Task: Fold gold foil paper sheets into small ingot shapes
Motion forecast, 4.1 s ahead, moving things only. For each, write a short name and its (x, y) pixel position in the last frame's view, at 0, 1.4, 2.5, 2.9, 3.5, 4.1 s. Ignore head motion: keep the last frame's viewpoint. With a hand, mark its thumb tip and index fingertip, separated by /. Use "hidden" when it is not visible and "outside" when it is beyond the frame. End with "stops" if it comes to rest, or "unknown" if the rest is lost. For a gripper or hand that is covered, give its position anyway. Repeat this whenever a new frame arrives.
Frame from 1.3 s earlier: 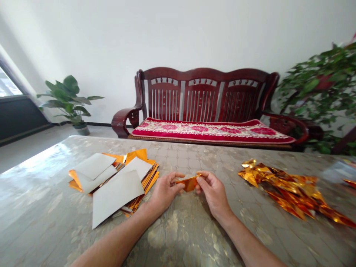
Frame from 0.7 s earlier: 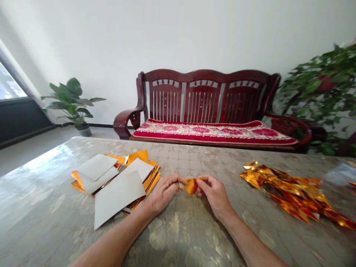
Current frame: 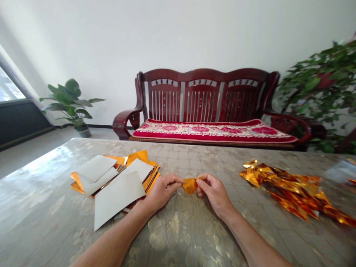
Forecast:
left hand: (181, 184)/(185, 185) (179, 185)/(183, 187) (181, 189)/(183, 193) (181, 189)/(185, 193) stops
right hand: (196, 179)/(198, 181) (197, 187)/(194, 189) (195, 191)/(191, 194) (194, 191)/(188, 193) stops

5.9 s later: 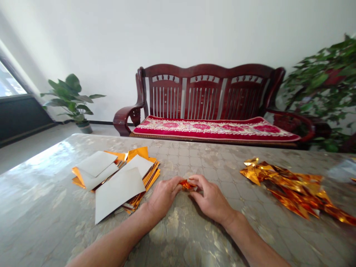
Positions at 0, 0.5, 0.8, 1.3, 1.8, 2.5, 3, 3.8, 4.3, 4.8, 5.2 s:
folded gold foil ingot: (187, 185) (187, 185) (188, 186) (188, 187) (188, 192) (188, 189) (185, 186) (186, 195) (185, 196) (187, 200) (188, 199)
left hand: (181, 185)/(185, 183) (181, 186)/(184, 185) (182, 186)/(185, 185) (181, 189)/(182, 193) (186, 196)/(183, 201) (184, 191)/(181, 197) (180, 186)/(182, 190) (180, 196)/(185, 195) (180, 192)/(185, 196) (185, 197)/(187, 201) (185, 198)/(187, 203)
right hand: (195, 192)/(188, 179) (192, 187)/(185, 179) (189, 188)/(187, 190) (190, 188)/(187, 194) (192, 195)/(191, 203) (192, 191)/(187, 196) (192, 190)/(187, 189) (193, 194)/(187, 198) (193, 195)/(186, 197) (194, 197)/(188, 201) (193, 198)/(189, 201)

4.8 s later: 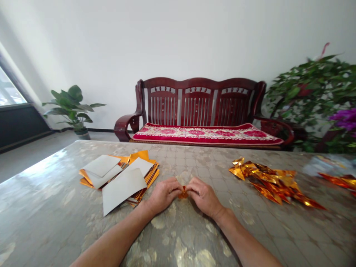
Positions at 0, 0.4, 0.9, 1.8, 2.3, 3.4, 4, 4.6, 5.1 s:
left hand: (182, 190)/(183, 194) (181, 191)/(183, 195) (180, 189)/(182, 191) (181, 190)/(181, 193) (180, 188)/(174, 195) (179, 191)/(177, 197) (176, 193)/(176, 196) (176, 196)/(178, 198) (180, 187)/(177, 192)
right hand: (189, 190)/(184, 194) (188, 191)/(185, 193) (187, 188)/(183, 189) (189, 190)/(184, 191) (189, 194)/(181, 193) (188, 193)/(180, 194) (190, 193)/(185, 199) (185, 192)/(182, 202) (188, 188)/(184, 189)

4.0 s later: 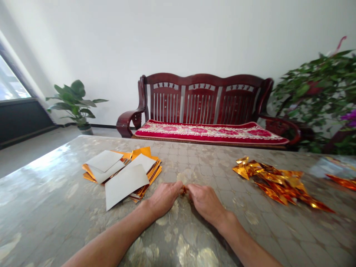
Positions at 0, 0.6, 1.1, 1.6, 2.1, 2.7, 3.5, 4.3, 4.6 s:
left hand: (179, 190)/(178, 194) (178, 194)/(180, 196) (183, 184)/(180, 190) (180, 186)/(181, 182) (180, 185)/(183, 190) (179, 185)/(181, 188) (179, 185)/(180, 188) (182, 188)/(185, 190) (183, 188)/(185, 190)
right hand: (192, 191)/(188, 197) (188, 190)/(184, 199) (191, 186)/(187, 187) (193, 188)/(188, 189) (195, 187)/(188, 187) (195, 186)/(194, 191) (196, 186)/(193, 189) (192, 188)/(188, 190) (191, 187)/(186, 189)

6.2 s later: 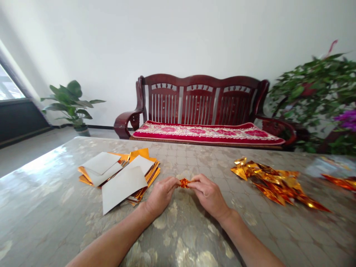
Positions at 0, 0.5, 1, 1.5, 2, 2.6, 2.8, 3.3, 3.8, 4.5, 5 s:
folded gold foil ingot: (184, 183) (185, 183) (212, 164) (270, 173) hidden hidden hidden hidden hidden hidden hidden
white-backed gold foil sheet: (123, 188) (123, 188) (123, 188) (123, 188) (122, 186) (122, 188) (123, 187) (123, 188) (135, 187) (174, 185) (183, 181)
left hand: (176, 185)/(181, 187) (177, 185)/(182, 185) (171, 182)/(178, 175) (172, 182)/(180, 182) (146, 187)/(148, 165) (136, 184)/(141, 175) (135, 182)/(139, 172) (134, 173)/(136, 173) (145, 171)/(146, 175) (184, 197)/(181, 194) (179, 191)/(180, 193)
right hand: (193, 185)/(186, 186) (194, 185)/(188, 187) (220, 170)/(216, 167) (268, 171)/(273, 167) (236, 169)/(229, 166) (227, 174)/(220, 174) (225, 175)/(219, 175) (224, 176)/(218, 177) (220, 176)/(214, 176) (191, 193)/(191, 194) (193, 196)/(193, 195)

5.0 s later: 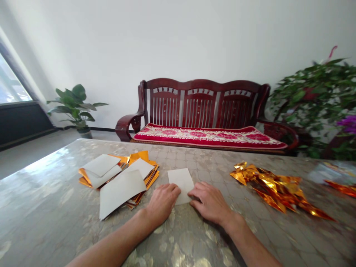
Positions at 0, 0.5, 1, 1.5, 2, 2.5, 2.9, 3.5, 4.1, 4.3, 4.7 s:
left hand: (177, 195)/(178, 197) (178, 195)/(177, 200) (179, 192)/(178, 197) (177, 192)/(173, 197) (176, 189)/(172, 195) (175, 190)/(172, 195) (175, 190)/(172, 195) (174, 190)/(171, 194) (174, 190)/(170, 194) (174, 190)/(171, 191) (181, 196)/(186, 195)
right hand: (191, 200)/(191, 199) (190, 198)/(190, 198) (190, 195)/(190, 198) (193, 192)/(194, 197) (194, 191)/(196, 195) (194, 192)/(194, 193) (196, 191)/(193, 189) stops

